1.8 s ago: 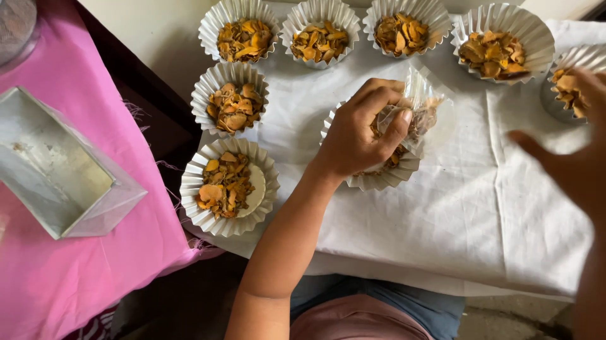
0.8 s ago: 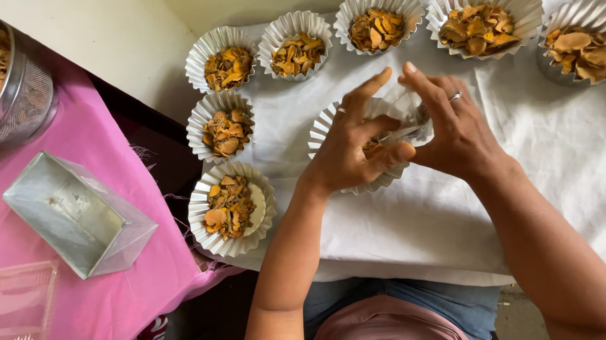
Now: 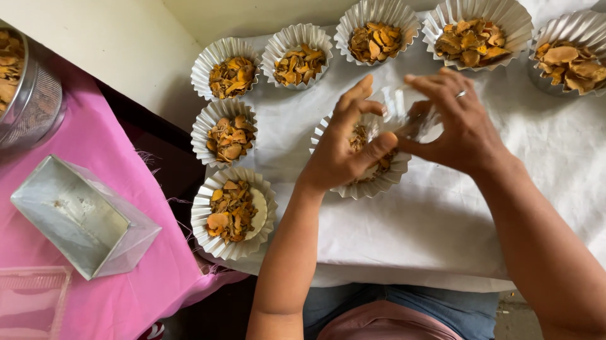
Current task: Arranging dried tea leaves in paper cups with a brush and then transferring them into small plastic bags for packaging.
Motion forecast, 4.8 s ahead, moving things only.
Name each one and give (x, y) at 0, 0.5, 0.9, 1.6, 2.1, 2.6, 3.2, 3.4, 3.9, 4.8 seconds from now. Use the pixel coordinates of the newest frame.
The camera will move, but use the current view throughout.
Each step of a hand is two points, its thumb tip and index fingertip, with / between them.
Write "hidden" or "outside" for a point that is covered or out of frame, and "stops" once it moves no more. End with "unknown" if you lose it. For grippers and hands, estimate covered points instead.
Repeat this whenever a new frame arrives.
small clear plastic bag: (405, 115) (399, 116) (396, 124) (398, 118) (393, 123) (387, 126) (387, 126) (385, 129) (388, 125) (390, 123)
handful of dried orange slices: hidden (363, 152) (365, 147) (332, 121) (347, 129) (349, 126) (342, 123) (344, 124) (347, 117) (363, 121)
left hand: (388, 138)/(381, 117) (366, 163)/(354, 136) (354, 163)/(354, 162) (338, 133)/(341, 135) (347, 136)/(352, 139) (354, 135)/(357, 124) (358, 126)/(353, 113) (364, 128)/(352, 113) (351, 126)/(352, 81) (365, 122)/(367, 102)
right hand: (398, 141)/(412, 82) (392, 135)/(408, 76) (396, 141)/(398, 87) (399, 142)/(400, 83) (393, 147)/(391, 92) (388, 144)/(388, 92) (383, 148)/(391, 88) (385, 149)/(387, 91) (384, 145)/(395, 86) (386, 139)/(399, 83)

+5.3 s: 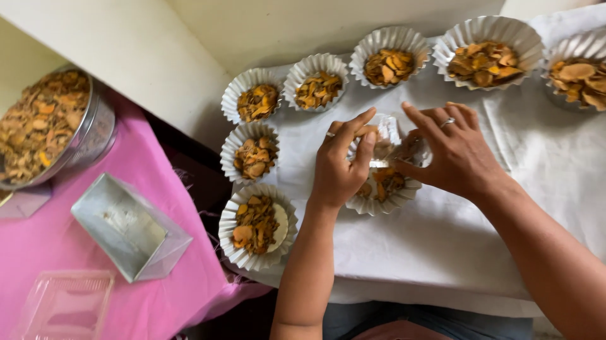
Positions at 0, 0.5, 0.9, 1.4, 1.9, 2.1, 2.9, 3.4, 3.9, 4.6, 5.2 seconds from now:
small clear plastic bag: (398, 144) (413, 134) (411, 136) (405, 140) (410, 141) (407, 147) (391, 114) (396, 118) (401, 115) (406, 120) (420, 130)
left hand: (372, 135)/(372, 111) (401, 169)/(402, 141) (395, 161)/(391, 136) (402, 168)/(394, 133) (399, 172)/(390, 152) (405, 182)/(401, 153) (367, 146)/(377, 130) (375, 148)/(377, 125) (376, 147)/(379, 129) (389, 156)/(396, 131) (401, 162)/(404, 136)
right hand: (395, 163)/(405, 106) (421, 154)/(425, 98) (408, 158)/(417, 99) (406, 161)/(413, 110) (411, 163)/(419, 107) (416, 168)/(413, 111) (447, 107)/(441, 101) (441, 115)/(436, 122) (442, 111)/(439, 122) (444, 110)/(444, 122) (408, 151)/(430, 99)

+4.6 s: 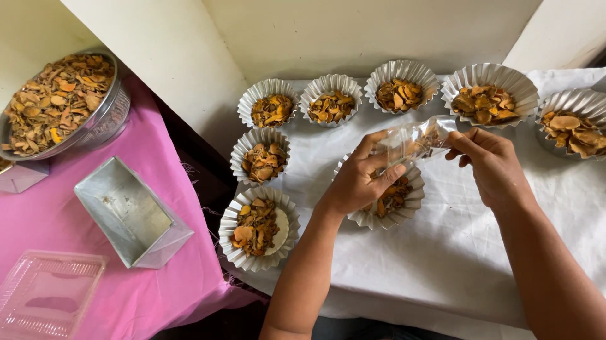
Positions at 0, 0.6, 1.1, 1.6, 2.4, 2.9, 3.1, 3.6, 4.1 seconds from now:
small clear plastic bag: (417, 140) (431, 148) (447, 138) (449, 137) (432, 149) (411, 161) (407, 162) (407, 164) (416, 159)
left hand: (400, 170)/(409, 147) (412, 175)/(416, 152) (409, 173)/(408, 143) (408, 202)/(392, 166) (385, 197)/(385, 188) (386, 166)/(381, 159) (389, 164)/(384, 155) (387, 162)/(397, 142) (419, 179)/(402, 151)
right hand: (451, 135)/(449, 146) (416, 168)/(444, 122) (430, 162)/(462, 115) (434, 157)/(463, 110) (421, 173)/(443, 121) (413, 174)/(417, 139) (408, 177)/(412, 144) (401, 181)/(419, 140) (400, 184)/(420, 135)

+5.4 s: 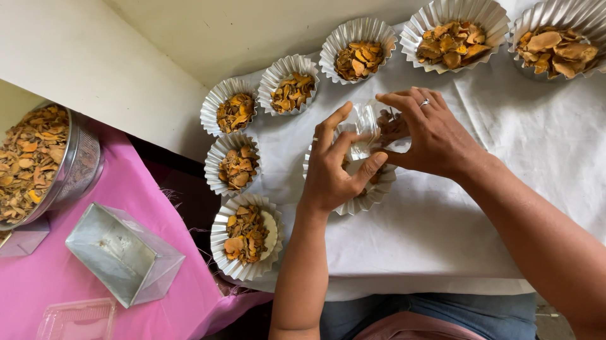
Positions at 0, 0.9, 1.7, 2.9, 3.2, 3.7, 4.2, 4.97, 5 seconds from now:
small clear plastic bag: (377, 128) (378, 124) (385, 121) (391, 108) (393, 113) (375, 130) (377, 129) (390, 114) (390, 113)
left hand: (385, 158)/(369, 139) (381, 156)/(365, 134) (376, 157)/(369, 130) (376, 171)/(376, 161) (354, 152)/(352, 144) (352, 141)/(345, 114) (343, 137)/(346, 116) (349, 174)/(352, 161) (349, 174)/(353, 162)
right hand: (380, 152)/(384, 99) (378, 145)/(383, 97) (380, 146)/(388, 95) (392, 134)/(398, 80) (394, 138)/(392, 86) (381, 154)/(379, 103) (383, 153)/(385, 101) (388, 144)/(397, 87) (388, 144)/(396, 87)

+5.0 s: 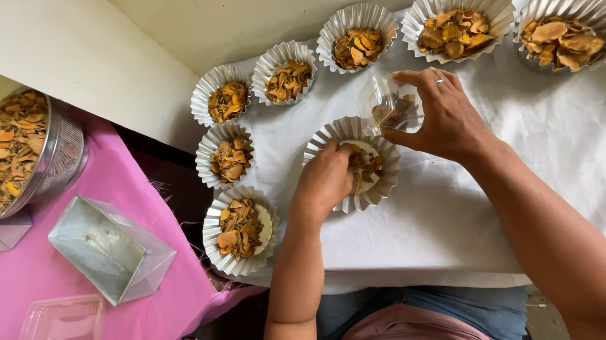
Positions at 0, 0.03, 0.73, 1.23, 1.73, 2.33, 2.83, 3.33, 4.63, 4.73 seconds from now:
small clear plastic bag: (390, 106) (390, 105) (375, 126) (377, 121) (374, 125) (374, 136) (368, 134) (417, 68) (409, 85) (406, 87)
fluted metal cup: (352, 164) (352, 164) (352, 164) (352, 164) (352, 164) (352, 164) (352, 164) (342, 171) (384, 160) (383, 160)
left hand: (346, 168)/(349, 154) (346, 168)/(350, 155) (347, 125)/(334, 112) (356, 129)/(355, 112) (338, 134)/(355, 119) (345, 144)/(344, 116) (371, 145)/(357, 108) (329, 152)/(337, 137) (372, 181)/(380, 146) (373, 178)/(383, 150)
right hand: (387, 137)/(398, 78) (387, 137)/(397, 78) (375, 154)/(376, 97) (376, 147)/(383, 95) (374, 152)/(378, 100) (373, 160)/(368, 105) (373, 150)/(372, 106) (401, 104)/(418, 54) (402, 112)/(420, 59) (401, 113)/(418, 60)

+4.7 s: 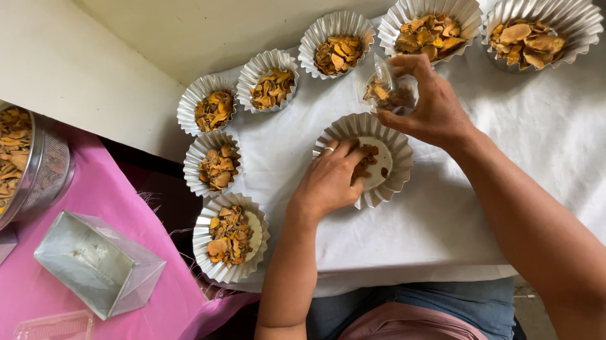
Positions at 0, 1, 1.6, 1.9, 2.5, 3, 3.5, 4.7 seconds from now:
small clear plastic bag: (386, 90) (364, 123) (362, 122) (369, 121) (370, 119) (369, 113) (383, 94) (390, 84)
fluted metal cup: (364, 161) (358, 170) (358, 170) (358, 170) (358, 170) (358, 170) (351, 174) (360, 153)
left hand: (360, 178)/(369, 151) (341, 139)/(339, 121) (352, 136)/(338, 129) (344, 138)/(348, 117) (373, 153)/(354, 119) (376, 154)/(360, 123) (327, 153)/(333, 144) (382, 165)/(387, 148)
right hand: (383, 115)/(396, 63) (371, 131)/(360, 99) (368, 144)/(357, 97) (371, 142)/(363, 92) (366, 146)/(366, 96) (365, 139)/(370, 91) (374, 124)/(387, 67) (381, 111)/(397, 53)

